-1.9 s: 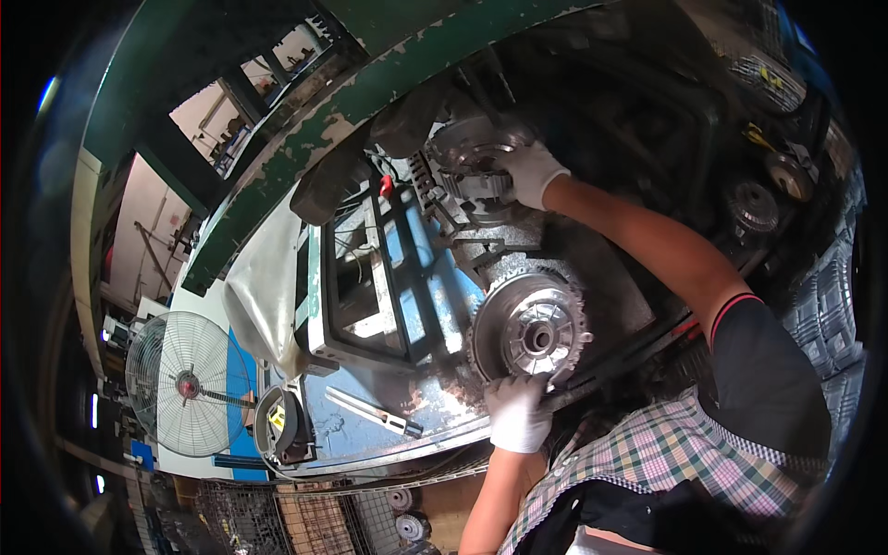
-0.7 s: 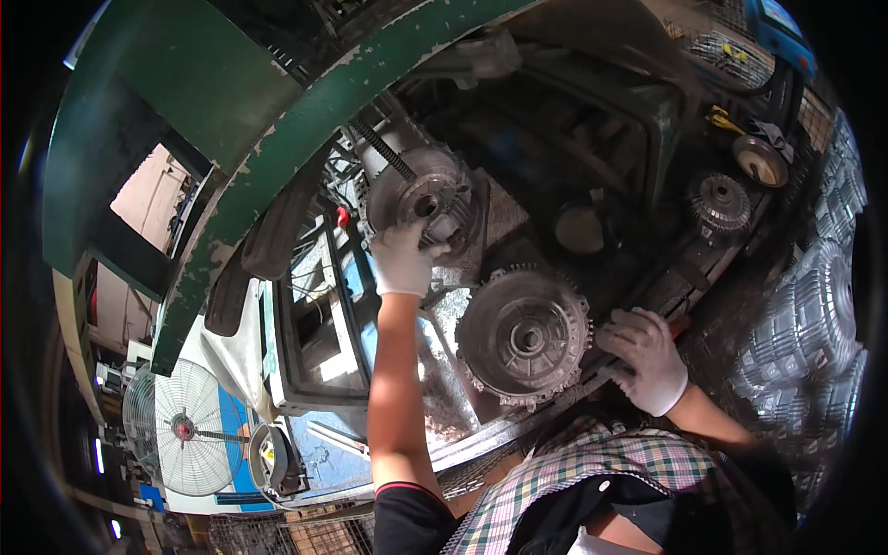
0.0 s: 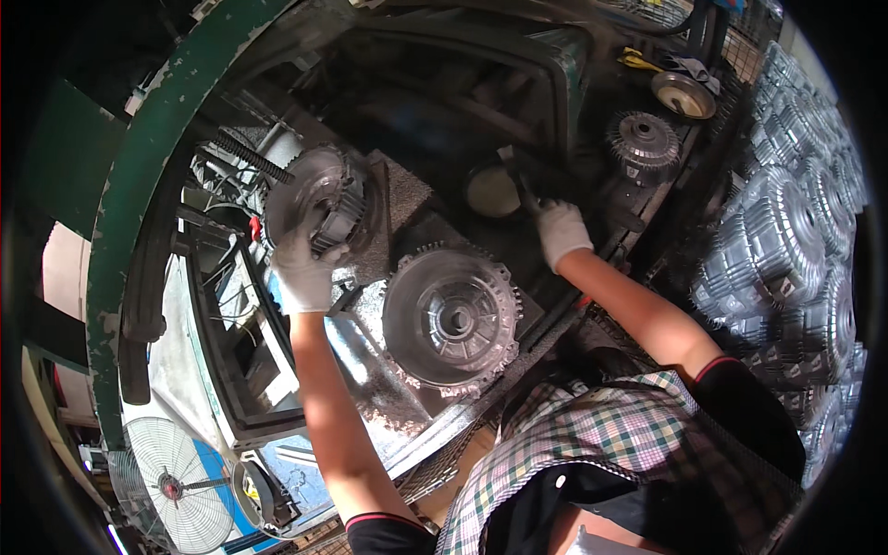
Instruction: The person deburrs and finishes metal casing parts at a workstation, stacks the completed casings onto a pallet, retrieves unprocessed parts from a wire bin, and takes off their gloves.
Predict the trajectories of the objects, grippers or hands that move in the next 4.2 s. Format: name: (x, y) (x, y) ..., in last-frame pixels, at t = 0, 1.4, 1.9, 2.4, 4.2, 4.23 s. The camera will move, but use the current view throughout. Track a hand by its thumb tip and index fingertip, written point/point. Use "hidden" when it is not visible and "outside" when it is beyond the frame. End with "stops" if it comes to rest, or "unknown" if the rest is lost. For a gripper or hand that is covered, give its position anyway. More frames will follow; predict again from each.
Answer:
small dark-handled brush: (519, 180) (327, 73) (330, 89) (258, 158) (524, 177) (522, 177)
left hand: (343, 246)/(310, 216) (431, 400)/(421, 394) (442, 399)/(430, 391) (441, 393)/(434, 388) (481, 386)/(459, 365) (481, 386)/(459, 365)
right hand: (543, 220)/(528, 196) (318, 73)/(314, 65) (351, 95)/(353, 70) (237, 175)/(244, 159) (544, 213)/(537, 185) (546, 216)/(542, 191)

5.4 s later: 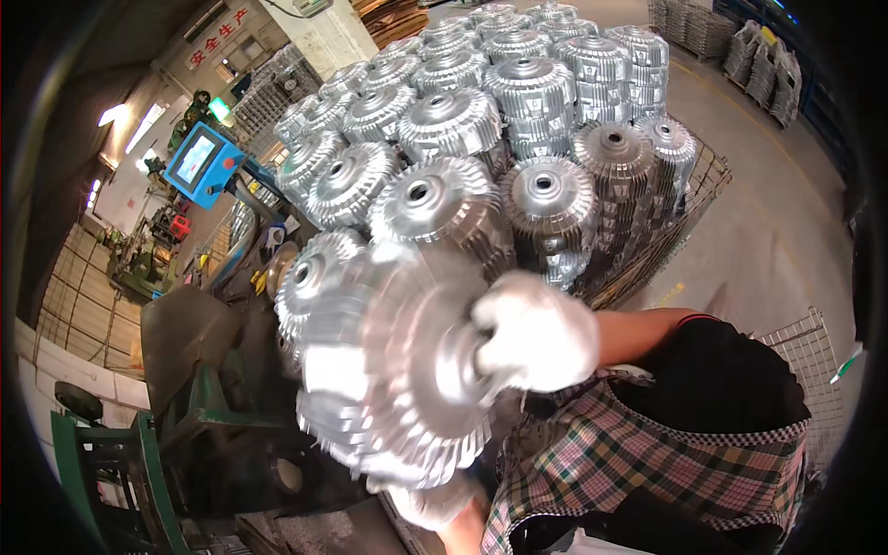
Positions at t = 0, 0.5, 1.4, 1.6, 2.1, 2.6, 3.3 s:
finned metal casing: (402, 364) (569, 178) (546, 193) (542, 197) (547, 188) hidden hidden
left hand: (391, 466)/(384, 425) (557, 275)/(527, 267) (552, 260)/(509, 245) (554, 252)/(504, 241) (552, 270)/(518, 257) (522, 414)/(517, 416) (613, 518)/(619, 509)
right hand: (493, 398)/(494, 366) (584, 175)/(586, 153) (560, 138)/(549, 127) (548, 136)/(544, 132) (575, 115)/(566, 112) (449, 413)/(435, 410) outside

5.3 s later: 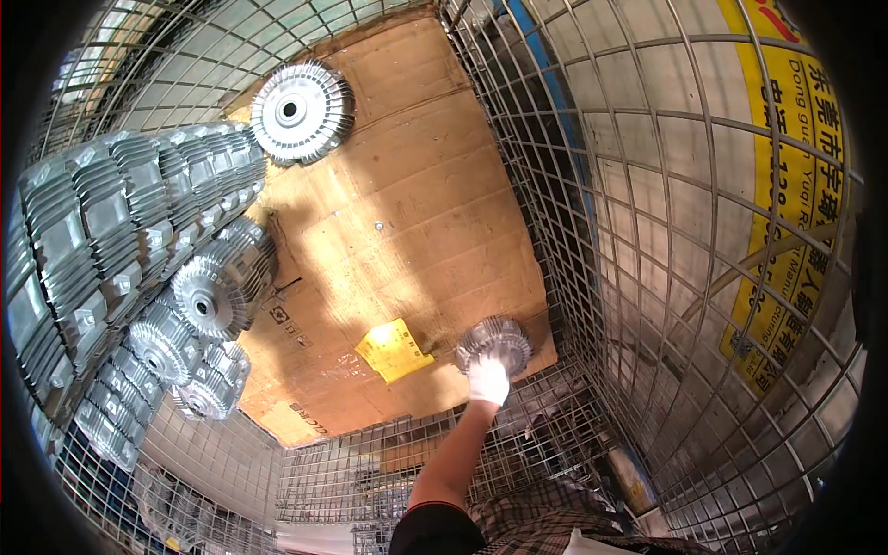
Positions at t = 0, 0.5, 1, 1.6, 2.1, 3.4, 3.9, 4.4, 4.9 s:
finned metal casing: hidden hidden hidden hidden hidden (777, 511) (742, 554) (710, 548) (710, 543)
finned metal casing: (300, 112) (301, 111) (485, 364) (481, 512) outside (725, 548) (733, 543) (761, 533) (779, 501)
left hand: (498, 354)/(497, 339) (308, 113)/(284, 116) (465, 376)/(458, 362) (429, 511)/(448, 491) outside/(585, 544) outside outside/(714, 550) (735, 542)/(753, 536) (762, 506)/(779, 498)

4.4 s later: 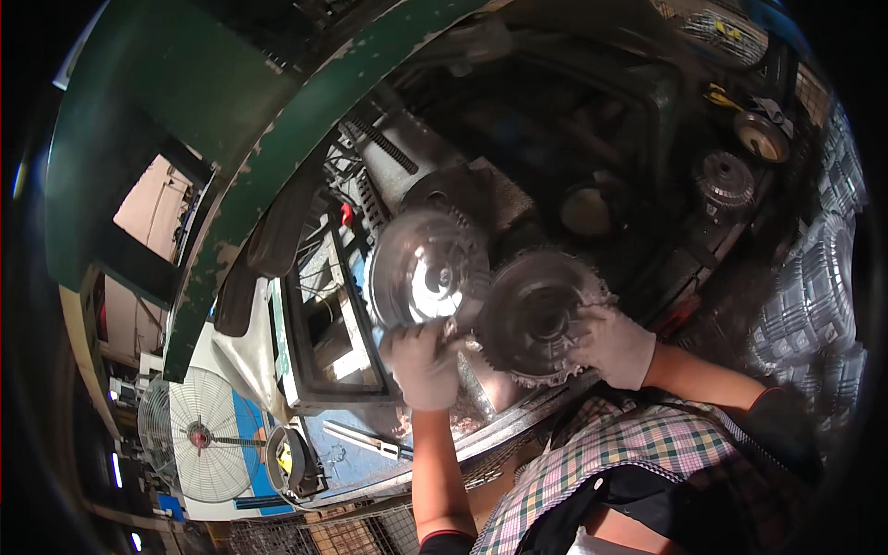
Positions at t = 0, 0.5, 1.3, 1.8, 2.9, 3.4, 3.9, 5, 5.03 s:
finned metal casing: (429, 273) (425, 191) (426, 200) stops
small dark-handled brush: (609, 196) (609, 196) (609, 196) (603, 198) (454, 71) (451, 112) (375, 150) (589, 179) (592, 181)
left hand: (471, 339)/(437, 319) (456, 237)/(424, 214) (434, 244)/(414, 218) (452, 352)/(433, 339) (493, 411)/(488, 408) (500, 410)/(494, 404) (500, 408)/(495, 402) (459, 405)/(457, 396) (457, 401)/(454, 391)
right hand: (590, 363)/(574, 355) (584, 365)/(565, 352) (593, 355)/(577, 315) (612, 226)/(600, 201) (456, 75)/(456, 64) (495, 134)/(489, 112) (360, 151)/(370, 132) (610, 200)/(610, 177) (614, 205)/(611, 182)

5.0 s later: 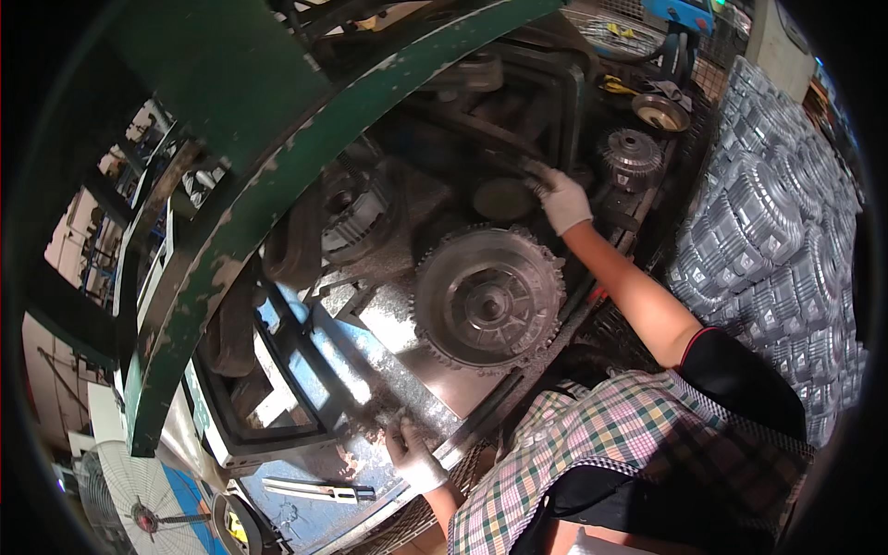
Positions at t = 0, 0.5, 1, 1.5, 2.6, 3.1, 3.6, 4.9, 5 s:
finned metal casing: (488, 297) (486, 297) (512, 310) (767, 323) hidden hidden hidden hidden hidden
finned metal casing: hidden hidden hidden hidden (496, 485) (496, 485) (495, 485) (531, 521) (532, 512)
small dark-handled brush: (508, 164) (528, 180) stops
left hand: (408, 421)/(399, 412) (517, 375)/(492, 352) (514, 377)/(475, 357) (712, 366)/(704, 328) (602, 455)/(593, 452) (555, 499)/(554, 499) (522, 477)/(516, 480) (509, 510)/(511, 490) (502, 503)/(504, 484)
right hand: (533, 183)/(527, 162) (543, 228)/(539, 206) (556, 363)/(550, 327) (789, 381)/(801, 368) (845, 323)/(847, 303) (526, 481)/(508, 470) (444, 480)/(428, 464) (533, 511)/(490, 467) (532, 498)/(489, 457)

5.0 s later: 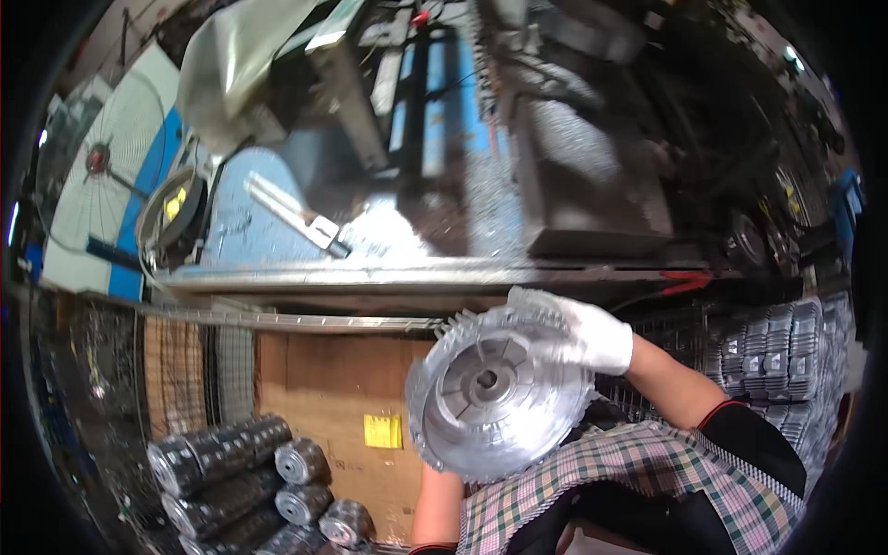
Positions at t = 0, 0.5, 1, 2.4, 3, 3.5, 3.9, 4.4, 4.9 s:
finned metal casing: (590, 31) (590, 31) (590, 31) (661, 171) (649, 165) stops
finned metal casing: (498, 391) (574, 184) (575, 177) (558, 61) (575, 30) (567, 31) (570, 29) (569, 29) (574, 22)
left hand: (455, 370)/(471, 355) (606, 276)/(598, 223) (559, 257)/(565, 230) (578, 124)/(555, 93) (584, 75)/(573, 45) (552, 55)/(550, 31) (559, 55)/(556, 31) (562, 56)/(556, 31) (589, 46)/(577, 25)
right hand: (531, 365)/(517, 296) (610, 186)/(598, 183) (625, 98)/(636, 81) (656, 238)/(658, 216) (653, 247)/(656, 212) (690, 234)/(704, 210) (697, 222)/(699, 212) (692, 231)/(695, 221) (693, 232)/(694, 225)

